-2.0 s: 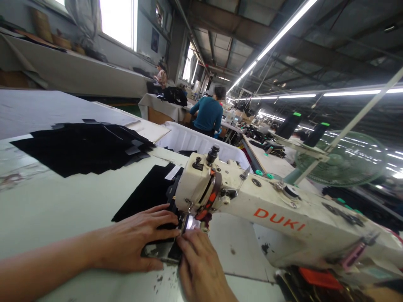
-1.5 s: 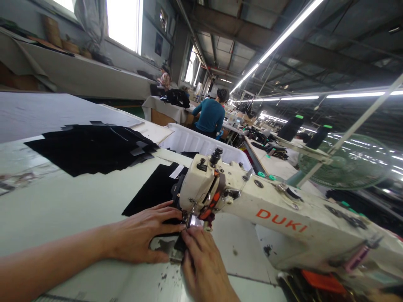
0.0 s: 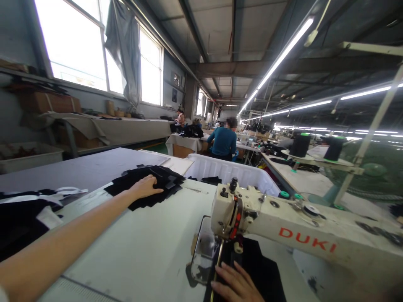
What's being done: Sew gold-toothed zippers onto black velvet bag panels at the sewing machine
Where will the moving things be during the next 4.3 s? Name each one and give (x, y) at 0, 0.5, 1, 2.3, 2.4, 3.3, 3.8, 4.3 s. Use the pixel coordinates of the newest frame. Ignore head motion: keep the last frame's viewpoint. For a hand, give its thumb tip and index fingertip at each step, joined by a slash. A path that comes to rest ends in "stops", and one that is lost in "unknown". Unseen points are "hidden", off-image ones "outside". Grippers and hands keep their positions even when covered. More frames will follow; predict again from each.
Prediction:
black velvet panel with pocket trim and white label: (255, 270) (257, 281) outside outside outside (253, 301) (251, 297) (252, 300)
gold-toothed black zipper: (218, 267) (219, 270) (214, 301) outside outside (214, 295) (214, 291) (214, 294)
plain black velvet panel: (144, 185) (142, 189) outside (170, 299) (171, 299) (176, 279) stops
left hand: (163, 187)/(162, 183) (152, 193)/(150, 198) (172, 298)/(175, 298) (198, 283)/(207, 264) (200, 285)/(210, 264) outside/(217, 272) outside/(219, 271) outside/(216, 272)
right hand: (219, 300)/(211, 286) outside/(213, 291) outside/(215, 278) outside/(209, 289) outside/(209, 288) outside/(216, 274) outside/(216, 273) outside/(215, 273)

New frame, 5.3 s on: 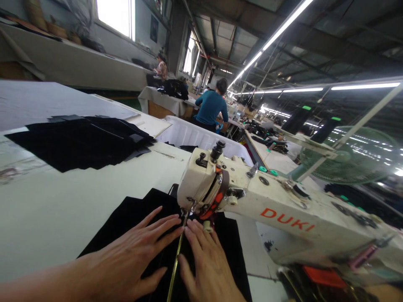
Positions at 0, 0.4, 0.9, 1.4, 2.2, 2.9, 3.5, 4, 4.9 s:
black velvet panel with pocket trim and white label: (215, 256) (216, 258) (217, 291) outside (218, 301) (219, 288) (219, 249) (221, 238) (220, 235)
gold-toothed black zipper: (178, 252) (179, 252) (175, 277) (173, 292) (173, 282) (177, 264) (183, 231) (186, 218) (185, 216)
plain black velvet panel: (133, 245) (135, 247) (120, 272) (105, 287) (105, 284) (100, 295) (133, 238) (144, 216) (147, 210)
left hand: (156, 265)/(187, 230) (158, 262)/(187, 229) outside/(180, 255) outside outside outside (134, 290)/(177, 275) (152, 248)/(182, 239) (162, 243)/(183, 234)
right hand: (179, 255)/(183, 229) (182, 254)/(184, 227) (186, 268)/(185, 240) outside outside outside (177, 269)/(169, 272) (183, 240)/(175, 239) (186, 236)/(184, 227)

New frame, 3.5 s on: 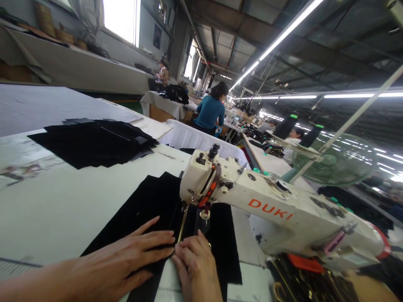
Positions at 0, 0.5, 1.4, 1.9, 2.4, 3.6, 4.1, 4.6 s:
black velvet panel with pocket trim and white label: (214, 237) (216, 228) (216, 226) (217, 224) (218, 219) stops
gold-toothed black zipper: (183, 221) (186, 211) (185, 210) (186, 210) (185, 207) (187, 210) stops
plain black velvet panel: (142, 224) (150, 207) (151, 203) (155, 200) (154, 196) (155, 196) (154, 196) (155, 192)
left hand: (143, 266)/(178, 253) (157, 235)/(183, 228) (165, 232)/(183, 225) (167, 228)/(184, 221) (167, 227)/(182, 221) (168, 224)/(185, 220) stops
right hand: (178, 252)/(171, 254) (183, 230)/(176, 228) (186, 227)/(184, 219) (189, 223)/(190, 210) (193, 212)/(192, 206) (194, 226)/(186, 220) (203, 216)/(195, 216) (188, 216)/(184, 214)

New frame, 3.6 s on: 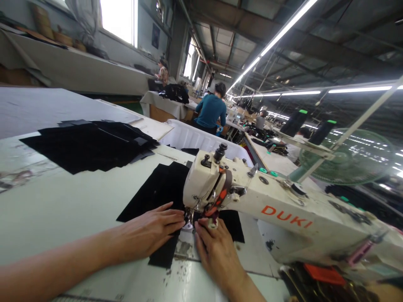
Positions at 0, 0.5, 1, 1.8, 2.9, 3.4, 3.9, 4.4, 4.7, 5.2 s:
black velvet panel with pocket trim and white label: (227, 225) (225, 226) (226, 226) (227, 229) (225, 224) (221, 215) (201, 269) outside outside outside
gold-toothed black zipper: (191, 216) (190, 217) (188, 217) (188, 218) (188, 214) (189, 183) outside outside outside outside
plain black velvet panel: (156, 201) (155, 202) (156, 197) hidden (158, 197) (163, 193) outside outside outside outside
right hand: (200, 234)/(191, 228) (210, 223)/(200, 224) (193, 223)/(188, 221) (191, 222)/(188, 223) (195, 223)/(187, 222) (204, 225)/(199, 218) unknown

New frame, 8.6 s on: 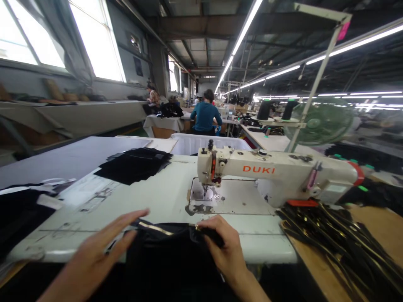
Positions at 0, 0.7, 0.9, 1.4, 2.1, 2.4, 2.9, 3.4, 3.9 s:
black velvet panel with pocket trim and white label: (176, 258) (200, 276) (197, 280) (197, 271) (206, 271) (206, 276) (203, 283) (204, 278) (205, 273)
gold-toothed black zipper: (167, 232) (182, 253) (182, 259) (181, 249) (178, 258) (179, 263) stops
plain black velvet panel: (165, 226) (162, 265) (165, 258) hidden hidden hidden hidden hidden hidden
left hand: (130, 232)/(143, 215) (175, 260)/(179, 272) (183, 275)/(183, 252) (188, 250)/(197, 241) (193, 251)/(190, 261) (195, 257)/(192, 270) (192, 262)/(197, 255) (186, 260)/(193, 260) (189, 260)/(192, 260)
right hand: (203, 232)/(197, 229) (196, 243)/(193, 248) (193, 252)/(192, 253) (199, 243)/(203, 248) (214, 242)/(219, 247) (209, 247)/(216, 235) (210, 248)/(208, 252) (212, 244)/(210, 236) (210, 241)/(206, 242)

